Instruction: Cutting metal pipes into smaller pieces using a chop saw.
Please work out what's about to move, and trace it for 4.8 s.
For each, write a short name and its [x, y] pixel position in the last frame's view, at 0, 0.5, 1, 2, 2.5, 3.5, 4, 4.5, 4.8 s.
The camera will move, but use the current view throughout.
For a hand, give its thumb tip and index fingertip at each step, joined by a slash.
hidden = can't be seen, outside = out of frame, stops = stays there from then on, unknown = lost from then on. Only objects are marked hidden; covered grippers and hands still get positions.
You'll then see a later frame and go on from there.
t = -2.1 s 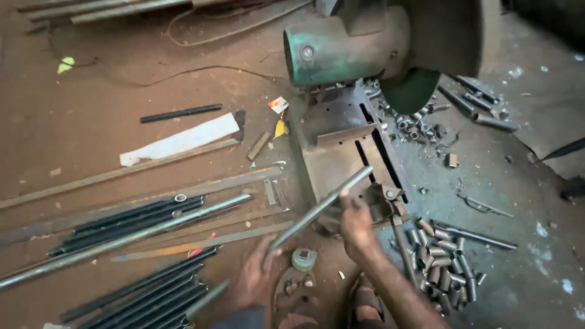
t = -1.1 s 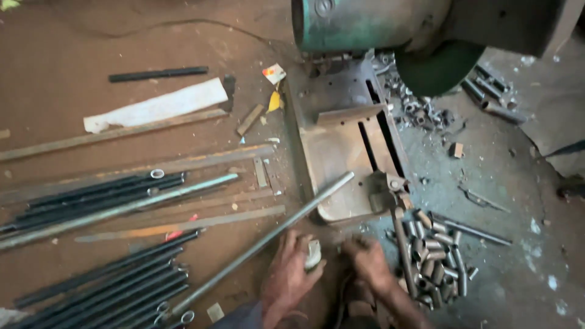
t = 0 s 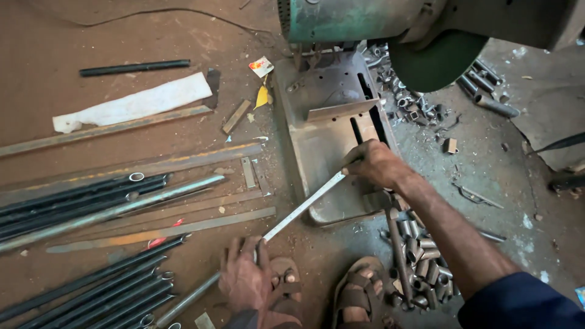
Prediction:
grey steel pipe: [256, 247] [256, 247] [256, 247] [256, 247] [256, 247] [262, 218] [298, 126] [292, 138] [295, 133]
tape measure: [257, 253] [256, 252] [256, 253] [257, 252] [257, 252] [298, 249] stops
green chop saw: [420, 26] [420, 26] [420, 26] [420, 26] [420, 26] [420, 26] outside [394, 77] [384, 83]
small white chalk piece: hidden hidden hidden [333, 188] [334, 191] [320, 249] stops
left hand: [263, 243]/[256, 237] [263, 240]/[250, 236] [263, 242]/[251, 236] [264, 240]/[254, 236] [265, 240]/[254, 237] [256, 230]/[255, 211] [311, 131]/[294, 118] [303, 135]/[289, 134] [295, 132]/[290, 132]
right hand: [346, 172]/[349, 165] [348, 199]/[344, 194] [342, 203]/[337, 195] [338, 194]/[337, 189] [338, 192]/[340, 194] unknown

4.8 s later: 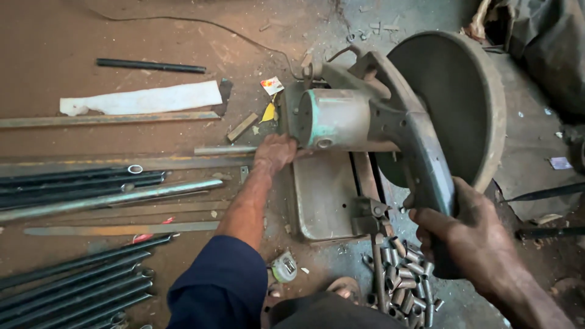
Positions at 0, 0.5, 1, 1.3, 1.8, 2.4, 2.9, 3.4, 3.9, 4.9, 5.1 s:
grey steel pipe: [294, 149] [296, 148] [295, 151] [294, 152] [292, 150] [286, 150] [283, 191] [308, 216] stops
green chop saw: [398, 121] [400, 121] [394, 123] [391, 123] [393, 131] [386, 133] [436, 46] [433, 78] [409, 121] [407, 117] [404, 119]
left hand: [295, 148]/[290, 147] [292, 150]/[293, 147] [297, 149]/[290, 149] [292, 149]/[288, 150] [292, 151]/[290, 152] [287, 158]/[290, 150] [287, 197]/[274, 198] [316, 222]/[300, 235] [319, 225]/[307, 232] [320, 225]/[307, 233] [318, 230]/[306, 231]
right hand: [415, 217]/[426, 195] [418, 219]/[426, 196] [407, 211]/[416, 200] [399, 205]/[411, 198] [399, 213]/[408, 202] [396, 223]/[403, 203] outside [475, 60]/[459, 83] [420, 214]/[425, 190] [433, 204]/[426, 187] [416, 206]/[414, 192]

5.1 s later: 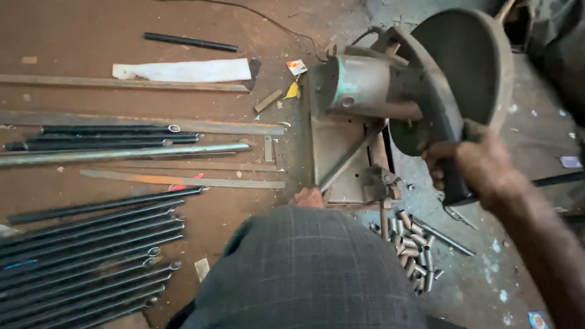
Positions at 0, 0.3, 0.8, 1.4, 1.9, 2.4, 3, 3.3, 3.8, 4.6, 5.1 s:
grey steel pipe: [322, 188] [321, 187] [321, 189] [323, 184] [322, 181] [321, 182] [320, 181] [316, 182] [308, 185] [457, 187] [434, 206]
green chop saw: [419, 90] [413, 90] [414, 92] [407, 94] [400, 94] [391, 101] [388, 104] [391, 99] [440, 26] [468, 13] [478, 26]
left hand: [329, 200]/[316, 202] [330, 195]/[319, 201] [326, 193]/[316, 199] [332, 185]/[316, 194] [329, 182]/[314, 191] [328, 182]/[313, 191] [328, 182]/[314, 193] [327, 186]/[313, 190] [315, 191]/[300, 189] [386, 175]/[371, 159] outside
right hand: [425, 157]/[424, 147] [421, 158]/[421, 149] [424, 157]/[425, 144] [417, 157]/[423, 145] [410, 158]/[416, 149] [401, 161]/[406, 154] [398, 170]/[404, 157] [400, 169]/[406, 156] outside [468, 169]/[450, 174] [418, 176]/[414, 174]

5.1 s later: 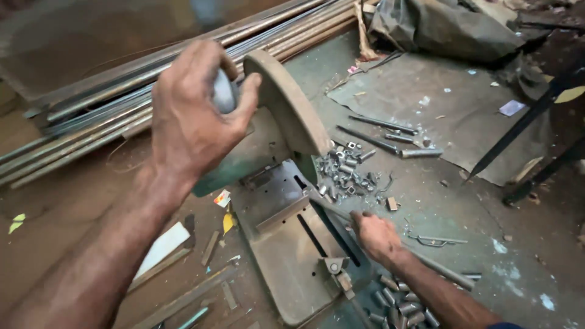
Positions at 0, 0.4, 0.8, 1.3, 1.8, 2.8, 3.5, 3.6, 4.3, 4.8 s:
grey steel pipe: [388, 240] [385, 242] [381, 243] [392, 244] [421, 233] [403, 205] [413, 213] [410, 217] [377, 254] [372, 254]
green chop saw: [261, 133] [254, 131] [253, 134] [252, 139] [250, 138] [251, 140] [259, 140] stops
left hand: [253, 82]/[222, 77] [255, 116]/[211, 57] [256, 122]/[218, 82] [254, 115]/[225, 88] [253, 119]/[223, 88] [255, 117]/[241, 106] [268, 121]/[260, 113] [268, 118]/[262, 111] [259, 116]/[240, 95] [258, 115]/[201, 79]
right hand: [354, 224]/[353, 222] [358, 216]/[362, 216] [360, 216]/[352, 216] [352, 214]/[340, 207] [362, 218]/[354, 194] [355, 193]/[341, 187] [352, 206]/[341, 189] [351, 207]/[341, 192] [351, 210]/[345, 221] [340, 214]/[340, 215]

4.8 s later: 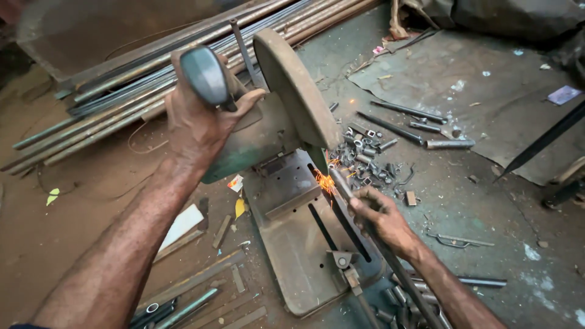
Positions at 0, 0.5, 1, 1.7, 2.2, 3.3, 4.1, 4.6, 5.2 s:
grey steel pipe: [384, 249] [396, 273] [247, 312] outside [257, 328] outside stops
green chop saw: [265, 123] [264, 109] [255, 141] stops
small white chalk piece: hidden [318, 327] [318, 327] [318, 327] [318, 327] [318, 327] [318, 327] [306, 301] [289, 271]
left hand: [262, 95]/[198, 54] [243, 116]/[190, 55] outside/[253, 307] outside/[252, 322] outside/[258, 315] outside outside outside/[252, 326] outside
right hand: [353, 204]/[353, 206] [401, 201]/[376, 216] [275, 260]/[274, 263] outside/[272, 326] outside [292, 262]/[293, 259] [315, 293]/[310, 287] [313, 311]/[310, 298] [292, 278]/[296, 270]

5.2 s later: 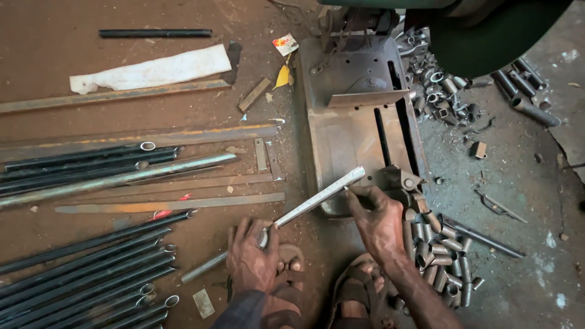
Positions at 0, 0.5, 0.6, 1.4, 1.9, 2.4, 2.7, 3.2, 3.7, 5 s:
grey steel pipe: [273, 226] [273, 226] [273, 226] [273, 226] [272, 202] [325, 110] [323, 112] [331, 112] [324, 110] [321, 99]
tape measure: [263, 239] [265, 238] [265, 238] [296, 253] [323, 235] stops
green chop saw: [468, 13] [468, 13] [468, 13] [468, 13] [468, 13] [458, 32] [452, 45] [451, 55] [444, 59] [431, 47]
small white chalk piece: [346, 187] [346, 187] [345, 194] [339, 242] [339, 242] [339, 242] [339, 242] [339, 242] [339, 242] hidden
left hand: [274, 227]/[268, 224] [277, 228]/[269, 225] [277, 229]/[269, 224] [317, 247]/[287, 215] [273, 209]/[268, 194] [336, 119]/[316, 103] [337, 120]/[313, 118] [342, 117]/[317, 109] [339, 118]/[314, 112] [324, 110]/[325, 91]
right hand: [349, 196]/[352, 189] [350, 194]/[350, 189] [347, 194]/[348, 189] [361, 237]/[359, 223] outside/[580, 238] unknown

